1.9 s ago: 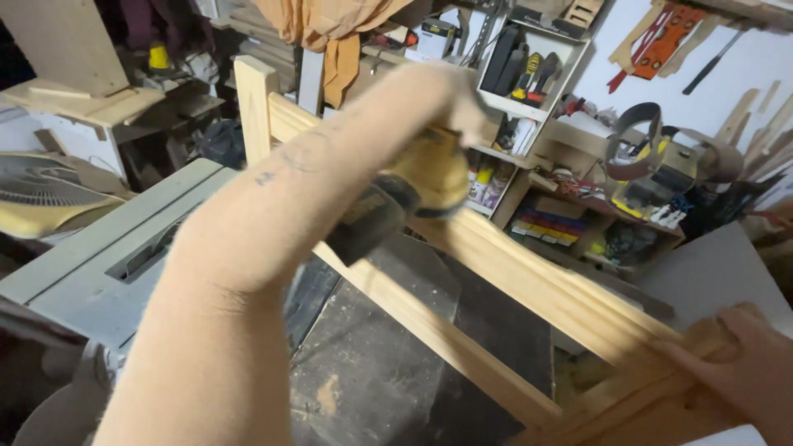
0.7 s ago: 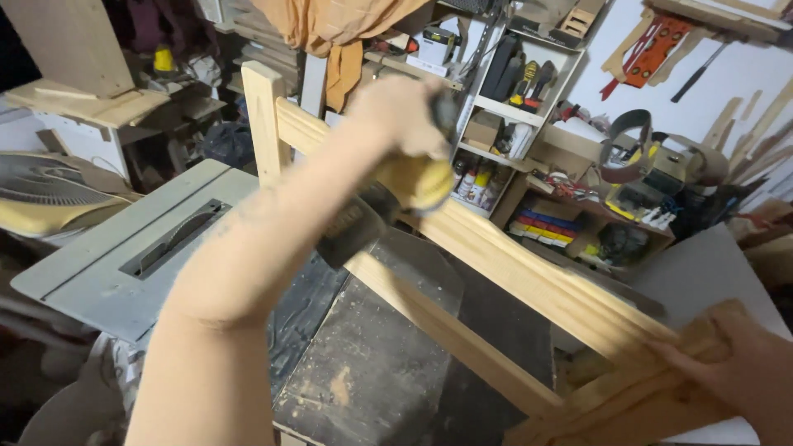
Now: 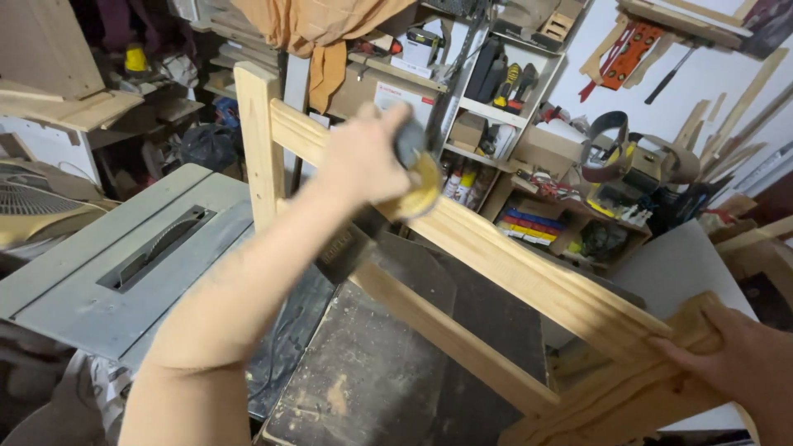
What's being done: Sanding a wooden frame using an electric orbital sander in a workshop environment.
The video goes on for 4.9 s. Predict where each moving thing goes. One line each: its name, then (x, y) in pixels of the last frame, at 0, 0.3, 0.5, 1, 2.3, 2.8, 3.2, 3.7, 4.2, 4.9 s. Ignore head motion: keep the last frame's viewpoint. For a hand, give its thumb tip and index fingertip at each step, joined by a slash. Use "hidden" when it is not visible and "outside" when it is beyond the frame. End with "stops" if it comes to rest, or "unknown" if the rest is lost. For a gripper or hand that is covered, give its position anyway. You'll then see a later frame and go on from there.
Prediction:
yellow and black orbital sander: (399, 188) (492, 247) (458, 228) (390, 184) (447, 172) (486, 186) (481, 186) (507, 207) (517, 218) (524, 232)
pine wooden frame: (483, 250) (533, 276) (508, 263) (480, 243) (490, 253) (497, 264) (494, 262) (502, 269) (508, 272) (517, 284)
left hand: (415, 174)/(410, 127) (505, 279)/(521, 225) (464, 243)/(478, 200) (391, 189)/(382, 137) (490, 148)/(463, 119) (517, 161)/(515, 141) (519, 165)/(498, 141) (548, 190)/(546, 169) (562, 203)/(587, 148) (573, 212)/(583, 176)
right hand: (656, 345)/(713, 337) (660, 337)/(712, 339) (663, 338)/(718, 342) (650, 337)/(708, 337) (627, 332)/(693, 332) (621, 333)/(686, 333) (620, 331)/(697, 345) (624, 332)/(704, 349) (614, 323)/(695, 342) (612, 323)/(690, 339)

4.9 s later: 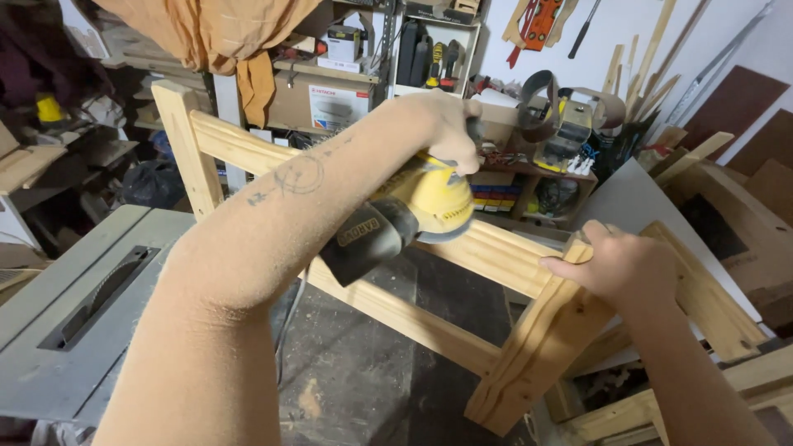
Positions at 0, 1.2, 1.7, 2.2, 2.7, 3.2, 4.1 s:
yellow and black orbital sander: (428, 198) (359, 172) (371, 170) (336, 157) (384, 182) (297, 141) (245, 128)
pine wooden frame: (452, 250) (418, 229) (413, 233) (406, 228) (425, 237) (395, 225) (370, 211)
left hand: (459, 169)/(472, 134) (385, 139)/(393, 84) (399, 145)/(415, 97) (357, 127)/(372, 85) (412, 150)/(409, 137) (311, 108)/(310, 79) (259, 103)/(262, 57)
right hand: (542, 266)/(608, 264) (557, 251)/(567, 252) (513, 256)/(543, 273) (512, 258)/(549, 274) (520, 253)/(551, 274) (513, 279)/(549, 285) (410, 245)/(450, 241)

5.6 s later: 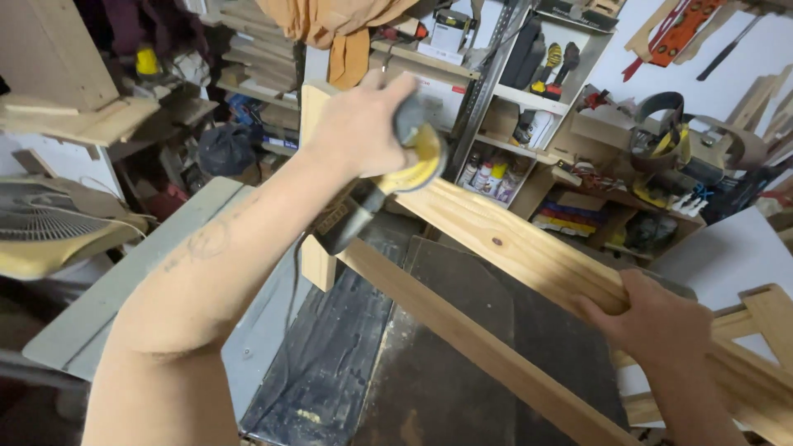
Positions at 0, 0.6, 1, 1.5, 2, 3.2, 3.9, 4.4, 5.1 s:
yellow and black orbital sander: (396, 167) (418, 192) (415, 190) (409, 178) (428, 178) (539, 231) (499, 211) (467, 187) (371, 125)
pine wooden frame: (527, 254) (527, 256) (526, 254) (525, 254) (522, 253) (565, 278) (559, 271) (521, 254) (521, 261)
left hand: (411, 153)/(415, 95) (426, 201)/(435, 130) (422, 198)/(421, 131) (436, 151)/(440, 106) (459, 147)/(465, 88) (584, 223)/(619, 160) (504, 220)/(520, 160) (502, 166)/(527, 116) (396, 92)/(407, 31)
right hand: (576, 302)/(631, 312) (570, 298)/(629, 309) (574, 296)/(627, 307) (562, 299)/(623, 308) (565, 296)/(617, 305) (560, 298)/(632, 238) (564, 299)/(633, 239) (560, 307)/(611, 265) (571, 318)/(619, 308)

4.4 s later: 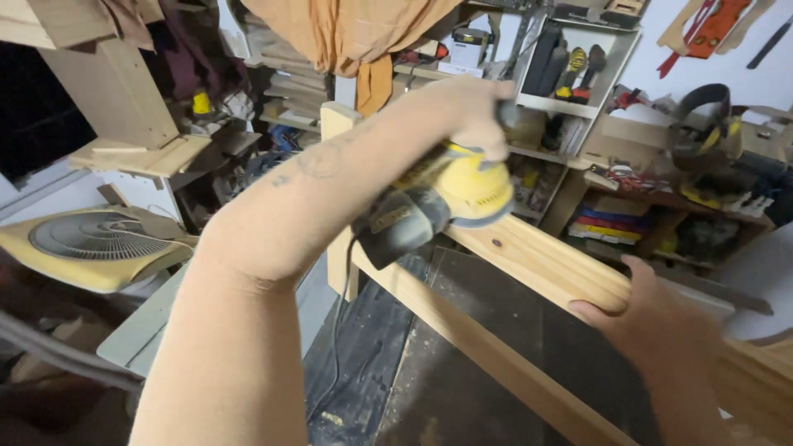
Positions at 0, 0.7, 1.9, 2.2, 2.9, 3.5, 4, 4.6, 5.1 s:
yellow and black orbital sander: (458, 186) (373, 137) (264, 318) (209, 392) outside outside outside outside outside
pine wooden frame: (530, 254) (532, 262) (542, 287) (544, 305) (416, 428) outside outside outside outside
left hand: (487, 163)/(513, 116) (389, 105)/(401, 50) (258, 353)/(258, 282) (219, 419)/(201, 355) outside outside outside outside outside
right hand: (572, 306)/(628, 262) (587, 319)/(639, 307) (673, 369)/(650, 372) (684, 430)/(657, 413) outside/(475, 417) outside/(415, 445) (308, 414)/(304, 389) (305, 418)/(302, 395) (314, 411)/(310, 389)

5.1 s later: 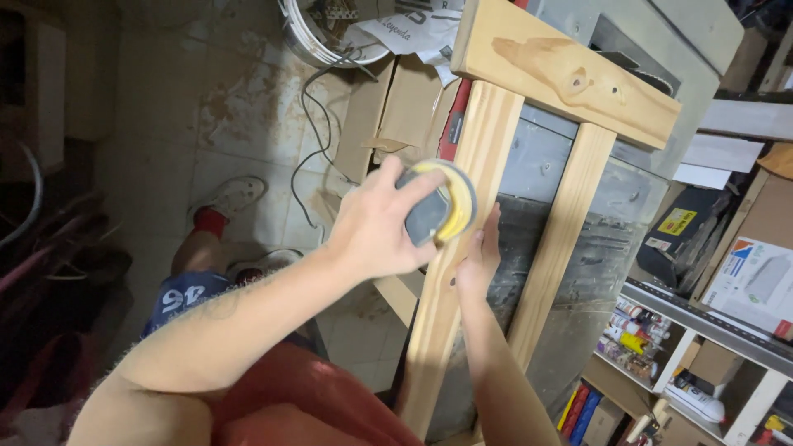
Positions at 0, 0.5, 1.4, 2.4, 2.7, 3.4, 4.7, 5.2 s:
yellow and black orbital sander: (428, 213) (415, 235) (411, 186) (453, 158) (518, 134) hidden outside outside
pine wooden frame: (439, 304) (438, 304) (446, 288) (445, 272) (441, 291) (402, 284) (435, 364) (413, 354)
left hand: (428, 245)/(443, 178) (405, 263)/(416, 194) (395, 180)/(382, 130) (459, 187)/(471, 108) (495, 170)/(534, 107) unknown
right hand: (481, 227)/(496, 208) (485, 233)/(506, 212) (491, 236)/(508, 211) (483, 230)/(506, 210) (483, 222)/(497, 202) (426, 442)/(447, 434) (449, 432)/(455, 418) (449, 435)/(454, 417)

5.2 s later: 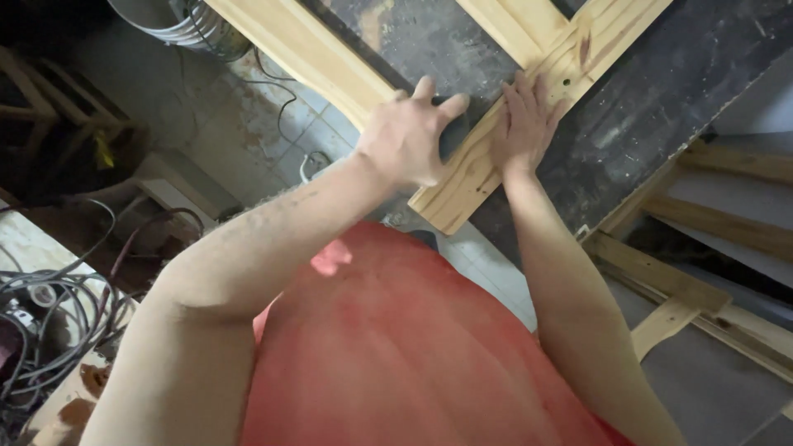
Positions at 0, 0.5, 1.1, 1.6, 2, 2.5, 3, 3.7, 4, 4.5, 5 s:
yellow and black orbital sander: (451, 131) (302, 137) (390, 276) (414, 265) (413, 261) (416, 257) (416, 258) (410, 244) (416, 247) (408, 234) (412, 248)
pine wooden frame: (359, 81) (374, 95) (399, 91) (380, 58) (367, 57) (367, 59) (359, 58) (355, 52) stops
left hand: (439, 159)/(460, 105) (320, 161)/(288, 96) (397, 297)/(360, 257) (423, 280)/(385, 247) (423, 279)/(385, 246) (428, 277)/(388, 243) (426, 274)/(385, 241) (422, 263)/(377, 230) (426, 265)/(383, 231) (422, 255)/(375, 222) (424, 267)/(380, 230)
right hand: (508, 104)/(504, 85) (477, 145)/(480, 123) (467, 154)/(456, 110) (470, 139)/(458, 95) (468, 141)/(455, 98) (468, 138)/(448, 102) (464, 141)/(445, 104) (466, 140)/(448, 100) stops

